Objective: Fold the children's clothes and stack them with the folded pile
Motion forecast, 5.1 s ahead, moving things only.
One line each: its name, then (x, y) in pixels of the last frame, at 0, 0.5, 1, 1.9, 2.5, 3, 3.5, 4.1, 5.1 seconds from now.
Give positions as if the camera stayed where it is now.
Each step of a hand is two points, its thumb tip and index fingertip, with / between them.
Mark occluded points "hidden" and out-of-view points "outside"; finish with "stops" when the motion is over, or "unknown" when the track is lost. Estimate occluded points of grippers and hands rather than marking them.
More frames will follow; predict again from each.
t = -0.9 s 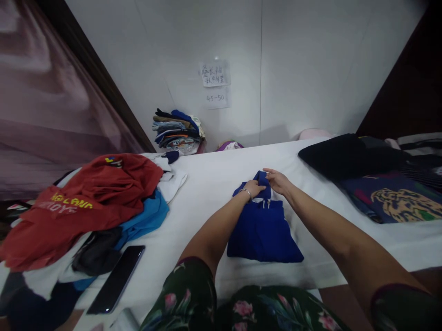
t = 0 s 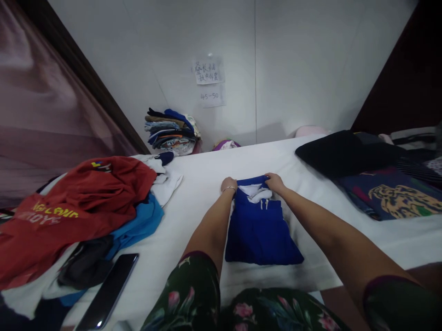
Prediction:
blue and white children's outfit: (261, 226) (261, 226) (261, 225) (260, 222) (258, 226) (256, 233) (258, 231) (255, 202) (255, 206)
left hand: (237, 180)/(237, 182) (230, 186)/(231, 185) (261, 203)/(263, 204) (244, 229)/(239, 224) (244, 238)/(238, 227) (239, 249)/(236, 232) (243, 247)/(241, 242) (240, 194)/(239, 195) (256, 205)/(250, 194)
right hand: (265, 183)/(261, 176) (265, 182)/(262, 176) (265, 202)/(262, 201) (280, 234)/(284, 210) (283, 244)/(282, 222) (282, 256)/(278, 229) (274, 241)/(272, 213) (264, 192)/(268, 180) (251, 194)/(254, 183)

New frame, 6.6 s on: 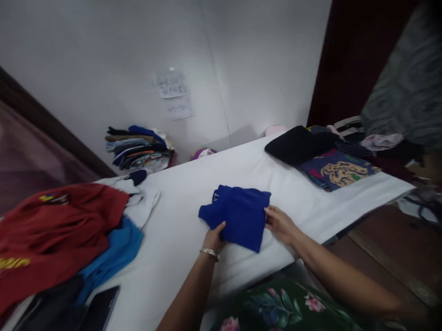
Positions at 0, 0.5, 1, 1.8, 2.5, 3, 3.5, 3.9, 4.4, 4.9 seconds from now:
blue and white children's outfit: (238, 215) (244, 218) (243, 216) (244, 217) (239, 210) (230, 210) stops
left hand: (226, 222)/(225, 221) (238, 225)/(239, 225) (239, 218)/(231, 206) (218, 215)/(216, 209) (214, 208)/(209, 206) (204, 215)/(200, 210) (222, 231)/(224, 222) (220, 234)/(222, 222) (225, 228)/(224, 221) (229, 231)/(225, 217)
right hand: (263, 210)/(263, 206) (267, 210)/(271, 197) (257, 208)/(256, 193) (262, 207)/(265, 196) (255, 201)/(257, 184) (255, 212)/(252, 199) (265, 219)/(252, 206) (263, 219)/(253, 205) (255, 223)/(249, 212) (251, 220)/(248, 214)

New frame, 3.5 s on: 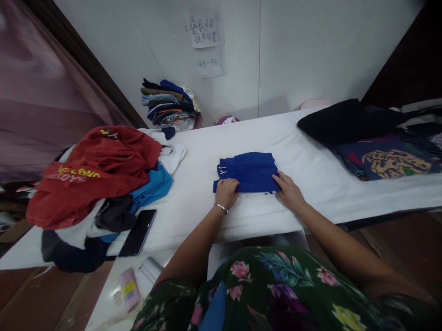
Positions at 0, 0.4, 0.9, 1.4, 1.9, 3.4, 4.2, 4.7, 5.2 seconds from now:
left hand: (237, 191)/(240, 183) (235, 192)/(239, 183) (241, 188)/(241, 183) (244, 191)/(243, 179) (248, 188)/(249, 184) (232, 187)/(239, 182) (249, 175)/(245, 164) (249, 176)/(241, 165) unknown
right hand: (280, 190)/(270, 175) (278, 190)/(272, 175) (269, 191)/(266, 180) (266, 187)/(264, 182) (264, 190)/(263, 180) (258, 183)/(256, 166) (249, 178)/(250, 167) (260, 154)/(261, 151) (266, 154)/(266, 151)

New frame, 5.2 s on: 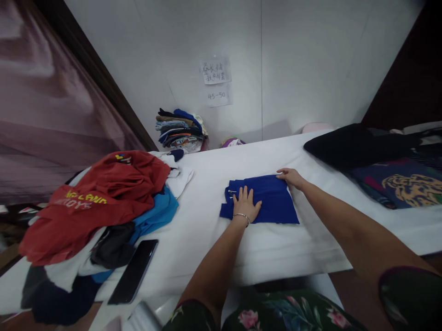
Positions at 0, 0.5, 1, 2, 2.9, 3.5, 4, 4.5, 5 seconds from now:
blue and white children's outfit: (261, 199) (261, 199) (258, 200) (260, 201) (280, 208) (277, 208) (278, 208) (275, 209) (279, 211)
right hand: (276, 177)/(276, 173) (279, 178)/(281, 174) (271, 199)/(270, 189) unknown

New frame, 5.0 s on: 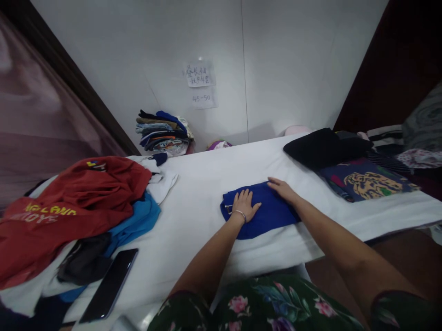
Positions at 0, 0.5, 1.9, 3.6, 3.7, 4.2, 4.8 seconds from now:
left hand: (260, 202)/(252, 192) (257, 200)/(252, 191) (232, 219)/(243, 205) unknown
right hand: (268, 184)/(267, 179) (288, 198)/(286, 195) (284, 209)/(276, 196) (257, 206)/(255, 193) (257, 206)/(255, 193) (257, 192)/(252, 183) (256, 184)/(255, 187)

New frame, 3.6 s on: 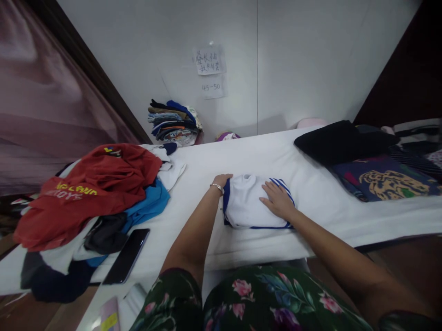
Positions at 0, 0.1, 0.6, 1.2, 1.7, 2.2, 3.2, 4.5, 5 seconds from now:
right hand: (262, 199)/(261, 187) (262, 199)/(261, 186) (263, 186)/(259, 176) (263, 178)/(261, 180) (266, 180)/(264, 175) (283, 225)/(272, 211) (280, 216)/(274, 198) (275, 191)/(275, 184) (299, 225)/(295, 211)

